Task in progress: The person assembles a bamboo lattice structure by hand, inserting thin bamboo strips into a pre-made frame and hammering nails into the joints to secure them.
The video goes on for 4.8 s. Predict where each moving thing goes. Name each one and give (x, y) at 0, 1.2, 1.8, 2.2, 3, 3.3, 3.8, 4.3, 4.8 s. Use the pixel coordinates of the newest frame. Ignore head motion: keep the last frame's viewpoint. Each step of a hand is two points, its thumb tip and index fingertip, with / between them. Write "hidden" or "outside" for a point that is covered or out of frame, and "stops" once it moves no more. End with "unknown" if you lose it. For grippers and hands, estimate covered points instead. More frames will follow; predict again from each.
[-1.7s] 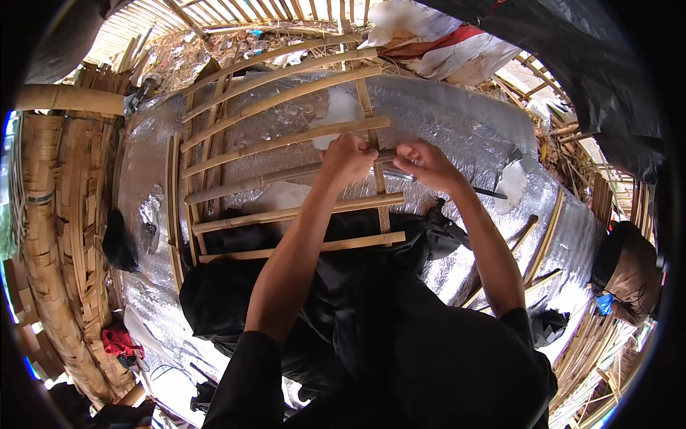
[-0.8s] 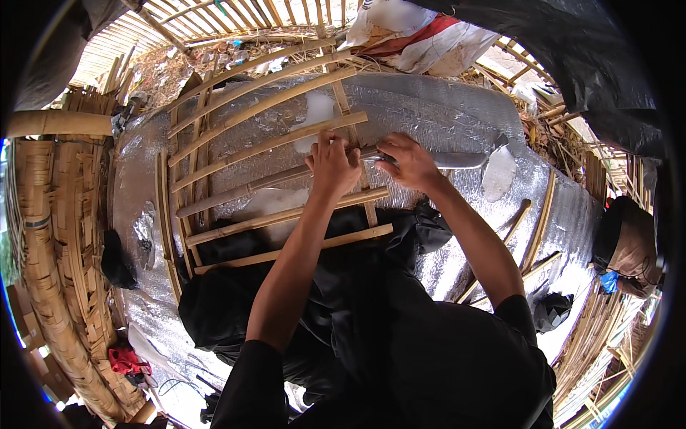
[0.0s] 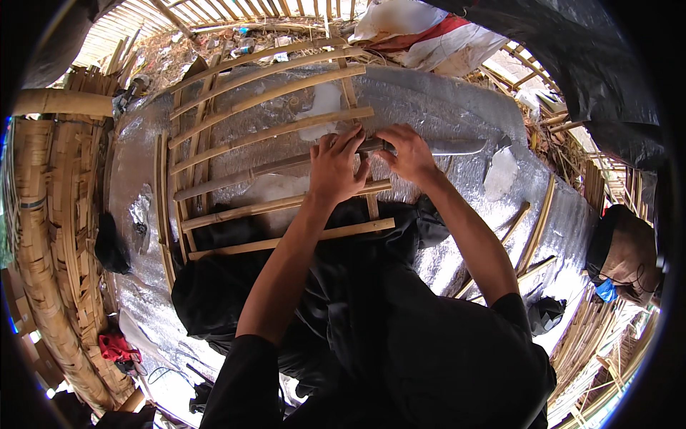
left hand: (364, 161)/(363, 135) (369, 162)/(364, 129) (356, 162)/(352, 134) (363, 231)/(355, 218) (359, 228)/(355, 220) (199, 201)/(196, 201) (196, 204)/(192, 208) (265, 171)/(264, 170) (369, 177)/(369, 158)
right hand: (379, 153)/(378, 135) (381, 149)/(379, 131) (381, 151)/(378, 147) (383, 147)/(381, 143) (386, 144)/(382, 140) (386, 147)/(384, 142) (382, 148)/(380, 143) (380, 150)/(380, 143) (384, 140)/(381, 135)

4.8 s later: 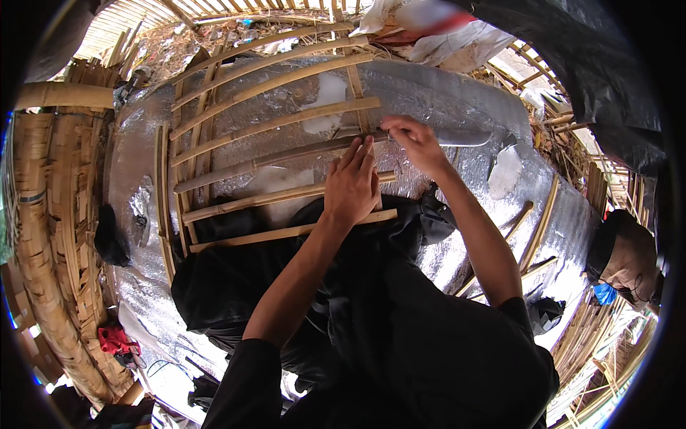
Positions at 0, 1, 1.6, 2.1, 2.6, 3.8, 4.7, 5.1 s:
left hand: (372, 170)/(373, 151) (372, 172)/(373, 159) (335, 145)/(329, 133) (366, 145)/(361, 137) (366, 145)/(365, 133) stops
right hand: (388, 133)/(385, 128) (388, 136)/(388, 128) (381, 145)/(380, 135) (421, 141)/(421, 144) (388, 137)/(383, 134) (380, 138)/(377, 131) stops

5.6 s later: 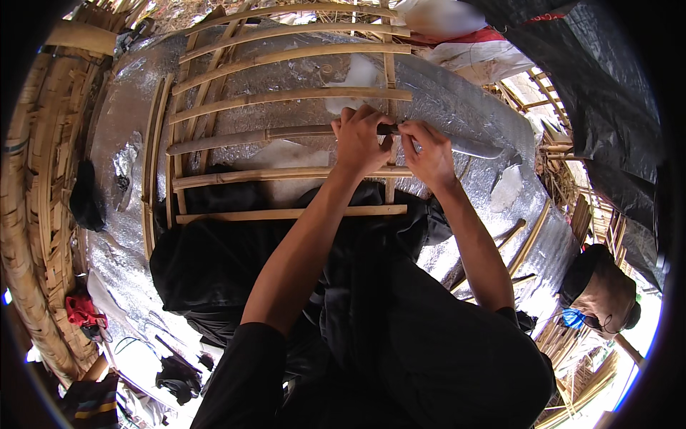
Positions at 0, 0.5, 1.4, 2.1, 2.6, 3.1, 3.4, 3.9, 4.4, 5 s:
black claw hammer: hidden hidden (438, 156) (417, 150) (423, 145) (417, 147) (429, 149) (433, 116) (434, 126) (432, 135)
steel machete: (459, 144) (459, 144) (459, 144) (459, 144) (459, 144) (459, 144) (459, 144) (464, 146) (465, 168) (469, 174)
right hand: (405, 133)/(403, 127) (402, 134)/(400, 127) (423, 168)/(424, 171) (411, 165)/(425, 158) (414, 159)/(426, 156) (414, 160)/(430, 153) (421, 161)/(434, 154) (421, 127)/(431, 124) (421, 138)/(436, 138) (423, 154)/(436, 146)

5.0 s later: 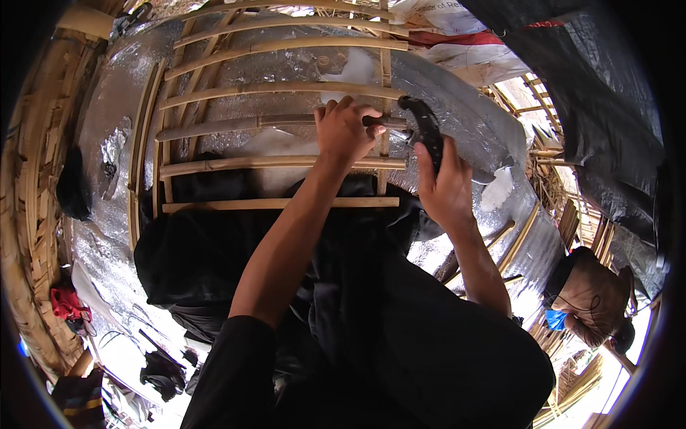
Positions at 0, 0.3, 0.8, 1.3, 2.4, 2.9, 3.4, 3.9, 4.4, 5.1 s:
black claw hammer: (428, 129) (443, 114) (431, 124) (430, 135) (402, 154) (407, 147) (430, 143) (421, 150) (434, 195) (434, 195)
left hand: (377, 129)/(373, 115) (379, 124)/(375, 110) (383, 119)/(380, 104) (379, 132)/(381, 119) (375, 135)/(380, 123) (376, 136)/(378, 124) (371, 138)/(376, 126) (371, 138)/(375, 125) (362, 169)/(360, 140) (371, 196)/(371, 168)
right hand: (417, 147)/(430, 140) (419, 137)/(432, 135) (413, 138)/(429, 132) (421, 146)/(426, 148) (406, 160)/(421, 147) (404, 159)/(422, 150) (404, 157)/(420, 147) (414, 159)/(428, 150) (429, 176)/(437, 154) (411, 119)/(415, 94)

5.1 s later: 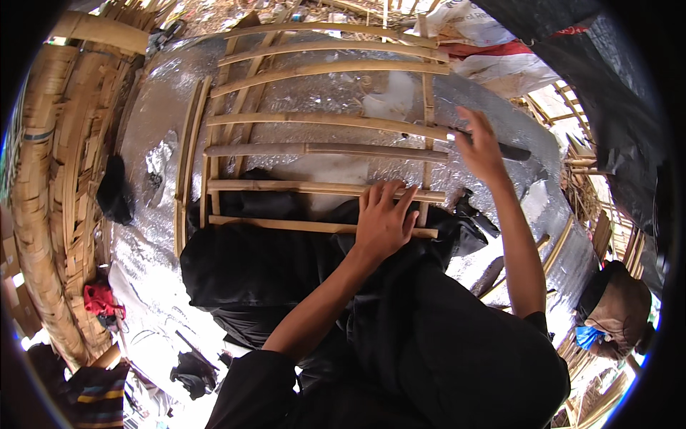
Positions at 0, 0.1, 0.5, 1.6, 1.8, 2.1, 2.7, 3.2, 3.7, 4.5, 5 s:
bamboo lattice frame: (325, 119) (325, 118) (328, 111) (326, 106) (323, 111) (322, 100) (330, 130) stops
steel machete: (499, 148) (499, 148) (499, 148) (499, 148) (499, 148) (499, 148) (499, 148) (499, 148) (504, 145) (494, 176) (494, 176)
left hand: (415, 214)/(416, 187) (414, 215)/(416, 188) (414, 214)/(415, 187) (214, 185)/(197, 197) (203, 193)/(194, 205) (196, 193)/(193, 203) (218, 221)/(202, 226) (410, 143)/(399, 125) (416, 132)/(405, 113) (417, 137)/(412, 111) (413, 141)/(412, 113)
right hand: (452, 138)/(455, 113) (440, 136)/(442, 118) (447, 140)/(448, 121) (429, 156)/(431, 157) (432, 169)/(432, 168) (436, 160)/(435, 158) (440, 169)/(443, 163) (441, 143)/(445, 132) (446, 143)/(448, 119) (433, 161)/(434, 162) (431, 177)/(427, 179)

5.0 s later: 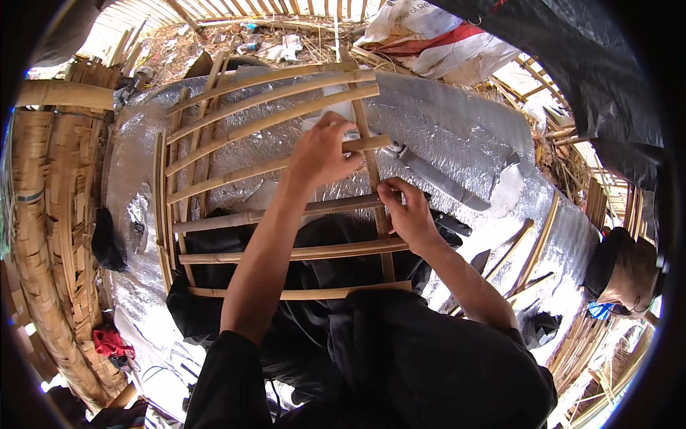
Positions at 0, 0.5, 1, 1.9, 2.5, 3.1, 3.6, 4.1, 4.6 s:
bamboo lattice frame: (274, 165) (276, 166) (277, 172) (264, 175) (270, 166) (271, 162) (272, 175) (270, 170) (262, 170)
steel machete: (435, 177) (435, 177) (446, 165) (413, 182) stops
left hand: (357, 157)/(352, 128) (357, 155)/(353, 139) (358, 168)/(357, 153) (361, 230)/(355, 212) (186, 207)/(186, 212) (190, 207)/(187, 212) (181, 214)/(180, 209) (174, 239)/(180, 235) (166, 266)/(175, 258)
right hand: (380, 189)/(380, 192) (394, 181)/(399, 173) (392, 168)/(387, 152) (397, 161)/(395, 137) (383, 185)/(385, 189) (389, 168)/(393, 172) (388, 151)/(385, 141) (388, 147)/(385, 138) (388, 143)/(387, 135)

